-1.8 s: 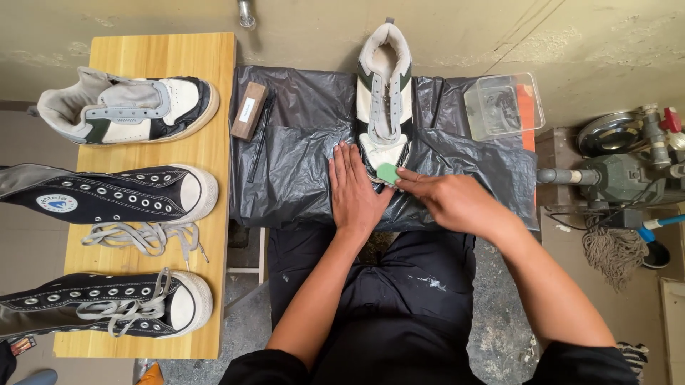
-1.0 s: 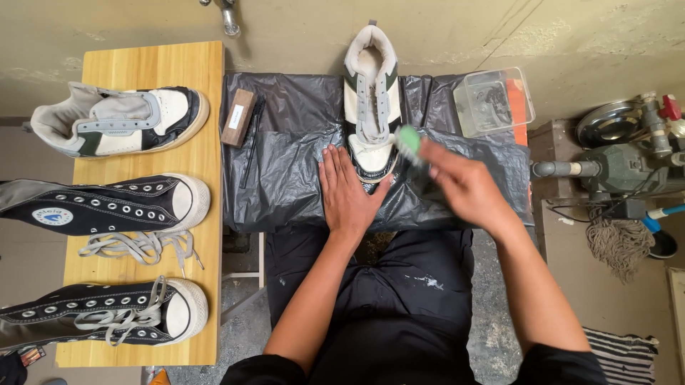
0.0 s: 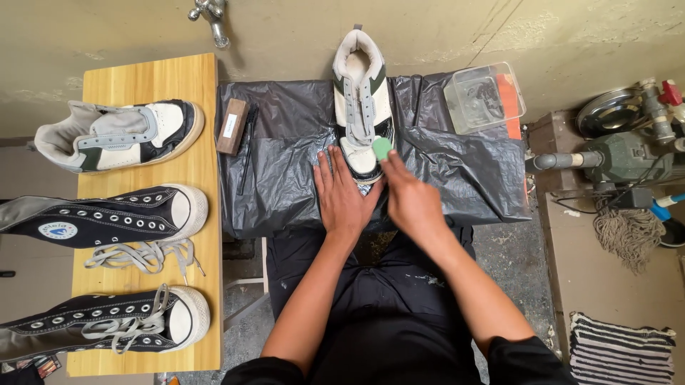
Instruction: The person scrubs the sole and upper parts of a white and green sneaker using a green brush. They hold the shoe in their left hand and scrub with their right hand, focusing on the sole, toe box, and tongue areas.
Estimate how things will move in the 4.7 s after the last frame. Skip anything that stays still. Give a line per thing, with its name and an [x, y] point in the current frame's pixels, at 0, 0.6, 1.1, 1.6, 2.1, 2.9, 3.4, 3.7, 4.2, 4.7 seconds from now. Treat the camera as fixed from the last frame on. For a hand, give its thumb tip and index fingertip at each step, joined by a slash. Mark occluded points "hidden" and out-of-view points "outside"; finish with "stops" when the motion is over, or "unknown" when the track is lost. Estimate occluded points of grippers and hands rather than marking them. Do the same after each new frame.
green scrub brush with white bristles: [386, 158] [371, 169] [398, 156] [406, 148] [391, 157] [383, 153] [413, 146] [389, 157] [381, 163] [405, 112]
right hand: [398, 185]/[378, 163] [388, 185]/[368, 177] [413, 178]/[396, 165] [416, 168]/[402, 153] [408, 177]/[388, 162] [410, 168]/[381, 159] [436, 170]/[412, 154] [412, 175]/[388, 163] [402, 183]/[381, 173] [414, 133]/[401, 120]

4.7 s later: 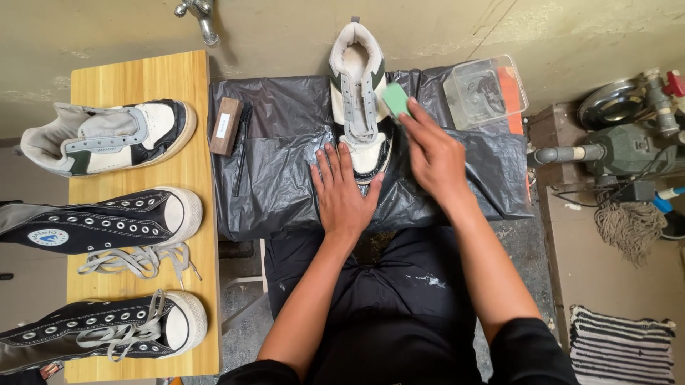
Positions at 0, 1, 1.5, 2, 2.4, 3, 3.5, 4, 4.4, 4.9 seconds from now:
green scrub brush with white bristles: [402, 110] [370, 89] [434, 65] [375, 16] [373, 21] [384, 31] [355, 51] [360, 49] [360, 47] [353, 51]
left hand: [383, 176]/[341, 144] [383, 176]/[341, 145] [355, 134]/[312, 109] [353, 50]/[347, 35] [341, 53]/[351, 38] [387, 103]/[312, 68] [401, 141]/[344, 83] [397, 140]/[339, 87] [390, 143]/[335, 89] [391, 142]/[335, 91]
right hand: [412, 132]/[399, 118] [377, 120]/[364, 96] [410, 90]/[435, 57] [365, 47]/[376, 9] [380, 53]/[372, 13] [394, 39]/[408, 29] [363, 42]/[372, 46] [380, 27]/[392, 40] [387, 47]/[386, 53] [379, 39]/[377, 41]

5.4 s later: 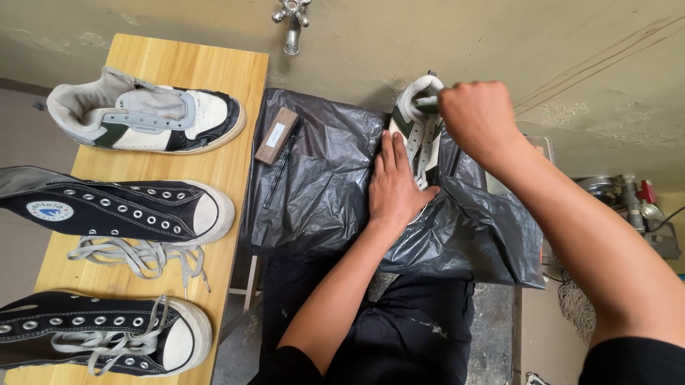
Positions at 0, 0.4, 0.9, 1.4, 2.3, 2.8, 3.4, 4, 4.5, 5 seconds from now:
green scrub brush with white bristles: [430, 104] [418, 100] [471, 59] [460, 68] [441, 84] [420, 101] [417, 101] [439, 96] [418, 104] [422, 102]
right hand: [459, 107]/[456, 115] [439, 95]/[438, 97] [478, 57]/[500, 65] [432, 93]/[435, 111] [457, 79]/[472, 96] [442, 100]/[447, 116] [446, 92]/[443, 110] [470, 105]/[467, 106] [439, 99]/[437, 102] [443, 90]/[440, 91]

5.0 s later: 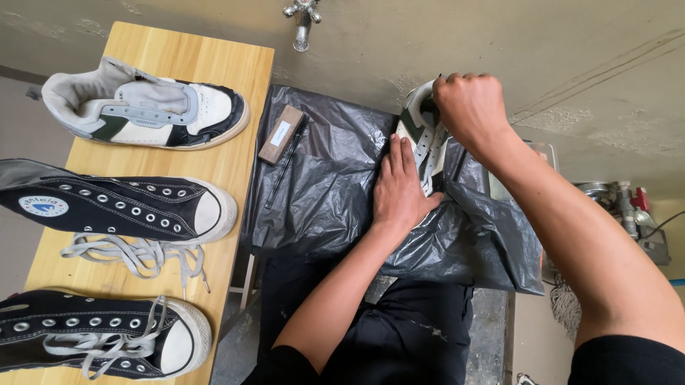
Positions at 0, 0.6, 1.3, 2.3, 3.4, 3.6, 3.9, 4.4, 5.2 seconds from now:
green scrub brush with white bristles: [430, 105] [433, 105] [459, 101] [434, 111] [427, 111] [433, 110] [462, 80] [464, 85] [469, 92]
right hand: [452, 94]/[449, 94] [459, 95]/[455, 96] [487, 105]/[489, 113] [456, 99]/[460, 107] [445, 104]/[445, 104] [455, 97]/[460, 102] [488, 87]/[491, 97] [435, 114]/[439, 108] [479, 97]/[505, 101]

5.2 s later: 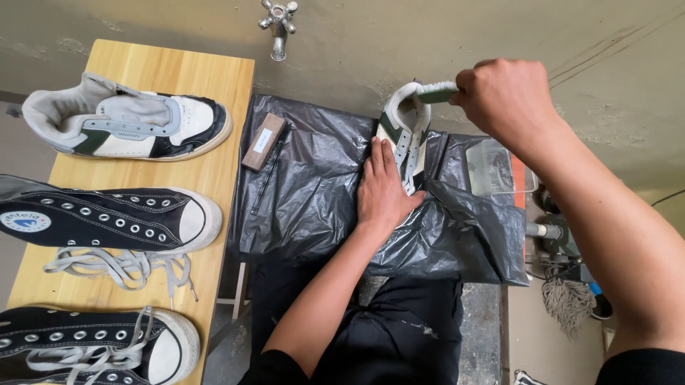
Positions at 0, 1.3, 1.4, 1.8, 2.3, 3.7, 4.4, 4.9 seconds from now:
green scrub brush with white bristles: [443, 92] [418, 111] [410, 112] [408, 107] [424, 107] hidden [431, 132] [426, 109]
right hand: [453, 96]/[478, 99] [448, 103]/[445, 117] [438, 107]/[433, 118] [439, 103]/[433, 119] [438, 98]/[459, 100] [416, 108]/[421, 115] [452, 116]/[465, 132] [459, 114]/[458, 120]

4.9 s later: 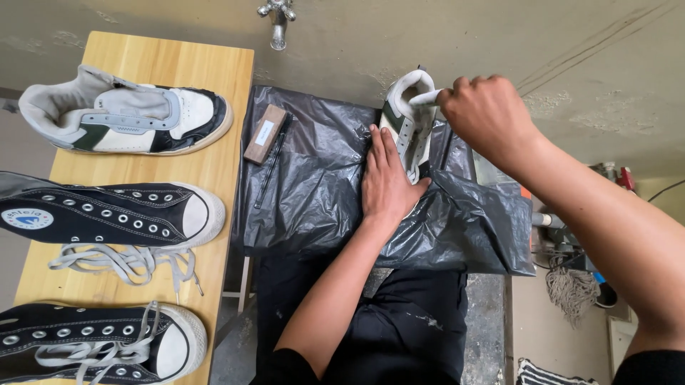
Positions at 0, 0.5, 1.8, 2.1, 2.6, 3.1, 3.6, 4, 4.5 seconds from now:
green scrub brush with white bristles: [430, 98] [410, 96] hidden [413, 121] [420, 110] [410, 98] [419, 118] [423, 91] [415, 98]
left hand: [426, 185]/[383, 130] [426, 187]/[388, 129] [426, 187]/[387, 132] [425, 188]/[386, 132] [427, 188]/[385, 132] [427, 187]/[388, 130] [428, 187]/[386, 130] [429, 183]/[408, 128] [426, 181]/[425, 133]
right hand: [464, 103]/[463, 109] [421, 106]/[425, 106] [418, 111]/[418, 111] [420, 128]/[421, 129] [445, 116]/[444, 119] [421, 114]/[419, 119] [438, 136]/[432, 133] [438, 89]/[451, 98] [429, 115]/[445, 127]

